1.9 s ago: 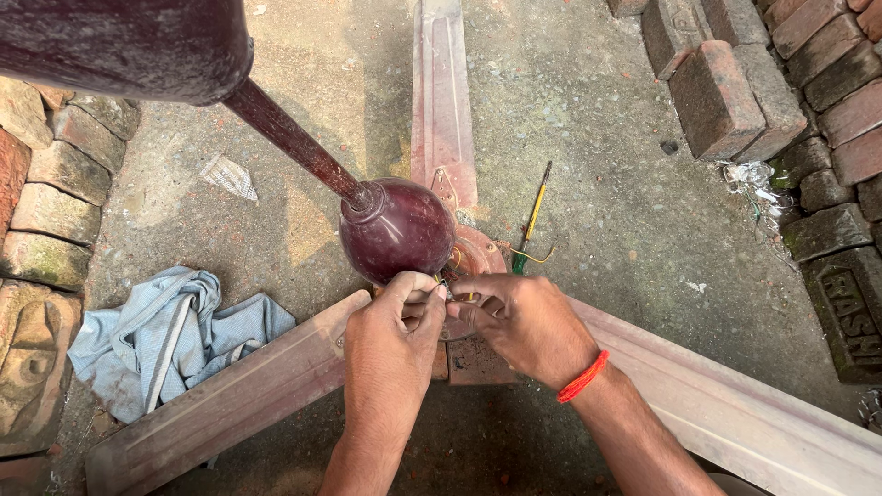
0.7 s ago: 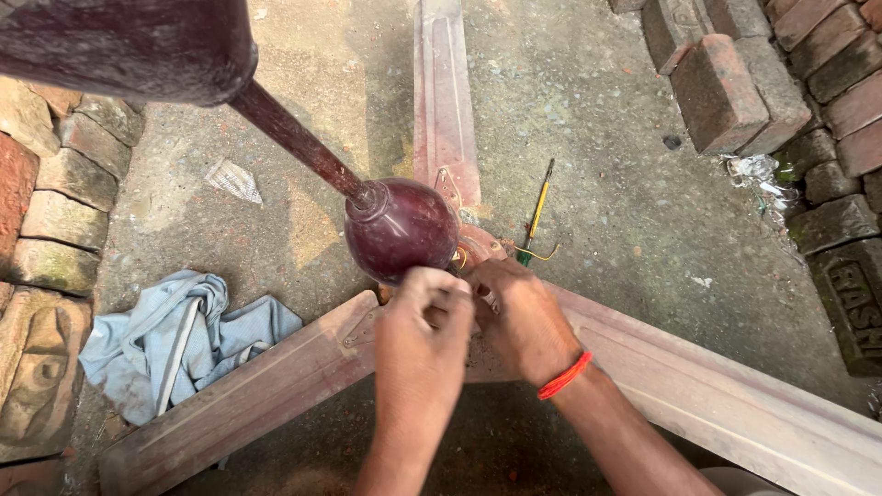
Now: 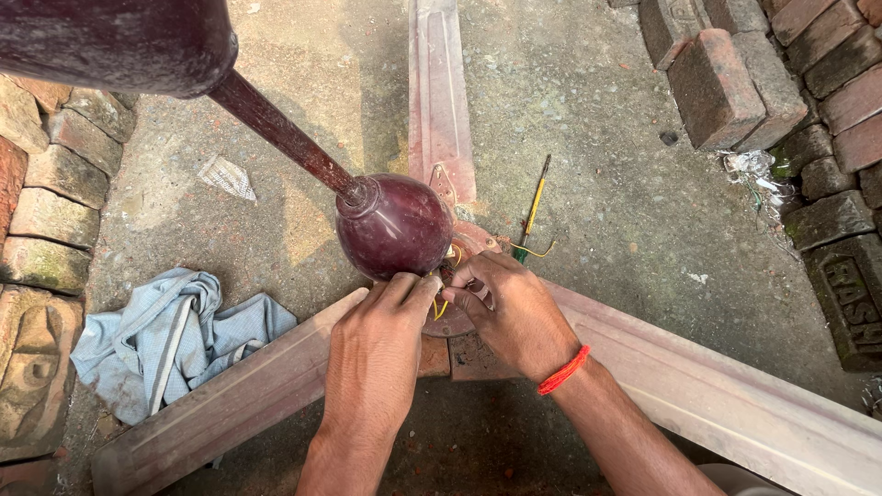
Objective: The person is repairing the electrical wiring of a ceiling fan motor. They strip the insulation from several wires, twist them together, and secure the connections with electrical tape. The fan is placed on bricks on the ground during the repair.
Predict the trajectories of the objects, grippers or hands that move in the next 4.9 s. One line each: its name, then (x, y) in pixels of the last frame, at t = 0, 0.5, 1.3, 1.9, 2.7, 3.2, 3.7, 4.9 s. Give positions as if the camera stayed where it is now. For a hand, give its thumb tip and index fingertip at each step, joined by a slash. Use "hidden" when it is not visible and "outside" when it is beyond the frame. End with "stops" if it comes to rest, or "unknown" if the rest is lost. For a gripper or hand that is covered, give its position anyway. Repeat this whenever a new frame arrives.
left hand: (415, 316)/(429, 279) (409, 318)/(426, 274) (408, 323)/(427, 287) (410, 310)/(414, 308) (426, 296)/(433, 292) (439, 303)/(438, 294) (441, 305)/(435, 303) (448, 300)/(448, 303)
right hand: (450, 299)/(457, 291) (449, 302)/(438, 281) (448, 311)/(434, 292) (466, 322)/(428, 303) (467, 312)/(438, 293) (447, 302)/(440, 294) (450, 305)/(441, 295) (465, 287)/(459, 275)

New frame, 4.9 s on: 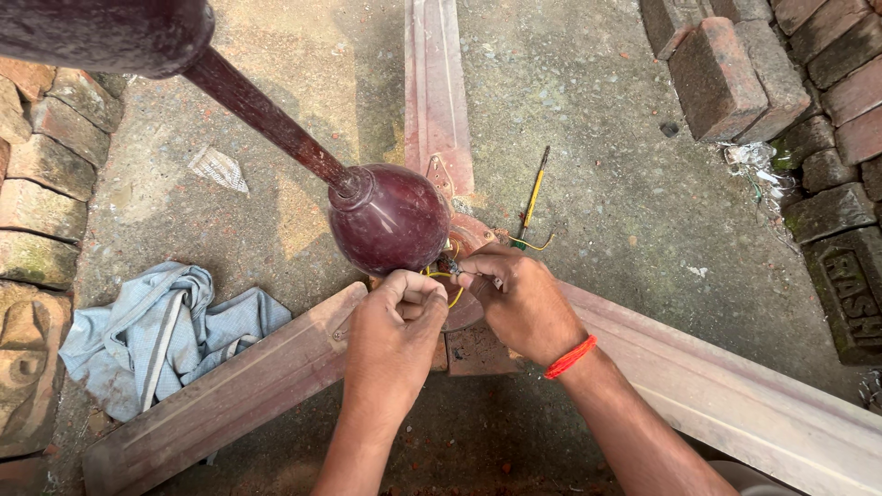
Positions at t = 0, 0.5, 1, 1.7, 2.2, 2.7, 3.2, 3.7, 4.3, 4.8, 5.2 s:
left hand: (445, 295)/(445, 297) (444, 300)/(441, 291) (444, 297)/(442, 294) (448, 303)/(434, 293) (447, 297)/(446, 284) (448, 298)/(437, 285) (444, 306)/(434, 288) (444, 303)/(436, 291) (445, 303)/(435, 290) (428, 286)/(437, 295) (427, 287)/(440, 304)
right hand: (463, 281)/(456, 269) (446, 297)/(435, 291) (448, 300)/(441, 294) (453, 292)/(451, 286) (463, 283)/(455, 282) (467, 284)/(460, 281) (460, 290)/(457, 289) (464, 290)/(455, 287) (464, 283)/(457, 284) (458, 289)/(449, 279) (458, 292)/(446, 280)

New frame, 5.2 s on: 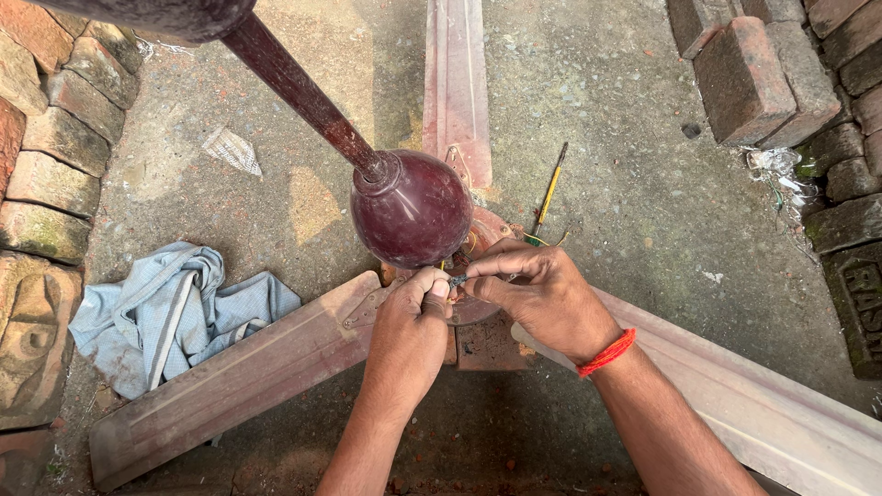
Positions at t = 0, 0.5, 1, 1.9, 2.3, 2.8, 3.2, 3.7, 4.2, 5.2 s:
left hand: (446, 281)/(458, 299) (461, 300)/(456, 277) (459, 303)/(450, 296) (451, 305)/(450, 289) (454, 309)/(450, 293) (467, 307)/(456, 297) (460, 316)/(449, 298) (458, 313)/(448, 301) (456, 314)/(448, 302) (441, 304)/(450, 286)
right hand: (477, 288)/(465, 275) (482, 282)/(472, 272) (474, 291)/(471, 289) (479, 287)/(471, 279) (467, 294)/(458, 291) (470, 289)/(465, 288) (466, 292)/(467, 291) (473, 299)/(471, 293) (472, 299)/(469, 296) (471, 282)/(466, 283)

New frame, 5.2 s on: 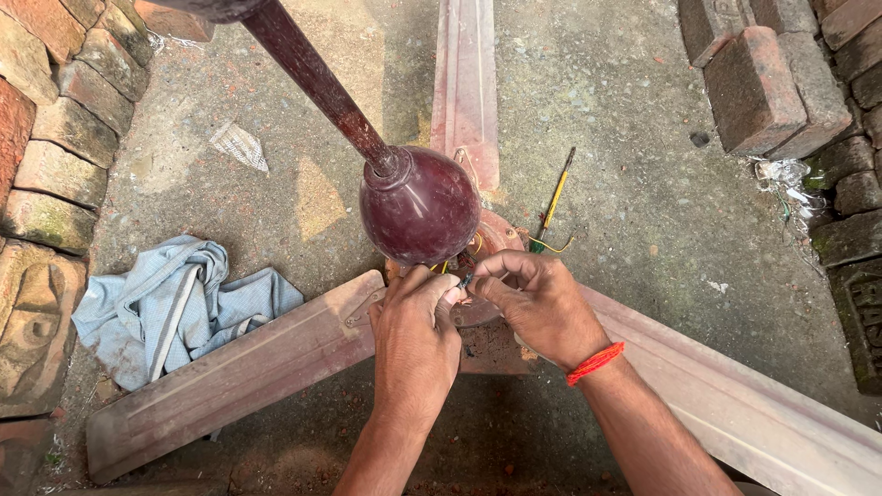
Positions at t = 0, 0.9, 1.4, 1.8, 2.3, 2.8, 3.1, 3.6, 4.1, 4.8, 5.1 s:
left hand: (448, 307)/(457, 288) (450, 314)/(457, 290) (447, 322)/(457, 303) (449, 302)/(456, 300) (437, 292)/(446, 293) (457, 307)/(463, 290) (459, 307)/(469, 315) (467, 308)/(472, 320) (461, 321)/(465, 325) (455, 299)/(468, 309) (453, 297)/(462, 301)
right hand: (478, 285)/(473, 286) (485, 273)/(475, 260) (492, 286)/(468, 266) (501, 295)/(473, 299) (524, 262)/(503, 261) (484, 299)/(472, 292) (484, 295)/(474, 281) (495, 286)/(484, 274) (492, 288)/(476, 270) (509, 301)/(495, 292) (501, 295)/(491, 288)

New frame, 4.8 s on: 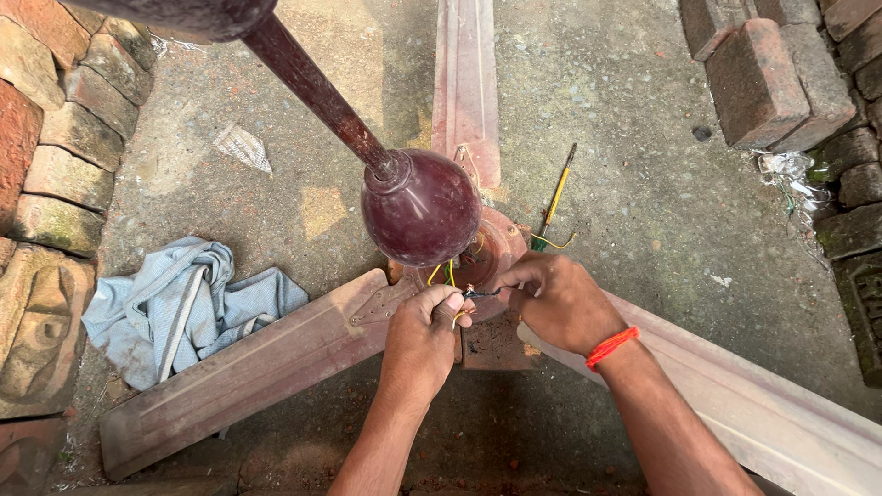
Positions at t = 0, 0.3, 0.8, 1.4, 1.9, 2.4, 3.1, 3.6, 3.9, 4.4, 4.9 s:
left hand: (458, 297)/(471, 306) (456, 295)/(465, 298) (468, 298)/(473, 300) (453, 297)/(454, 292) (464, 301)/(464, 299) (464, 297)/(469, 295) (472, 312)/(478, 301) (461, 340)/(457, 332) (465, 319)/(458, 321) (466, 309)/(456, 306) (462, 313)/(462, 298)
right hand: (511, 298)/(498, 290) (503, 293)/(494, 286) (519, 271)/(515, 237) (480, 294)/(474, 285) (493, 292)/(479, 282) (484, 285)/(470, 285) (493, 276)/(477, 266) (483, 295)/(457, 284) (490, 291)/(473, 277) (473, 307)/(487, 323) (489, 301)/(486, 315)

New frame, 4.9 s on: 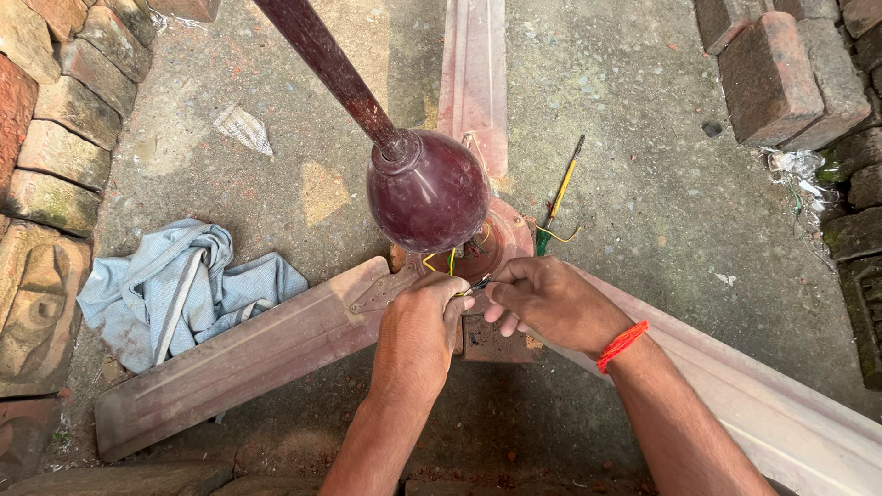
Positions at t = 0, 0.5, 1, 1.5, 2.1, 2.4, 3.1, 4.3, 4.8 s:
left hand: (466, 302)/(466, 287) (458, 307)/(465, 284) (457, 309)/(466, 300) (459, 319)/(471, 314) (464, 312)/(481, 306) (457, 313)/(475, 290) (449, 312)/(462, 288) (456, 328)/(457, 300) (455, 315)/(455, 301)
right hand: (494, 291)/(490, 305) (493, 293)/(475, 289) (504, 294)/(474, 279) (503, 294)/(478, 279) (503, 264)/(506, 245) (498, 267)/(501, 227) (488, 266)/(507, 302) (480, 291)/(473, 298) (493, 277)/(495, 305)

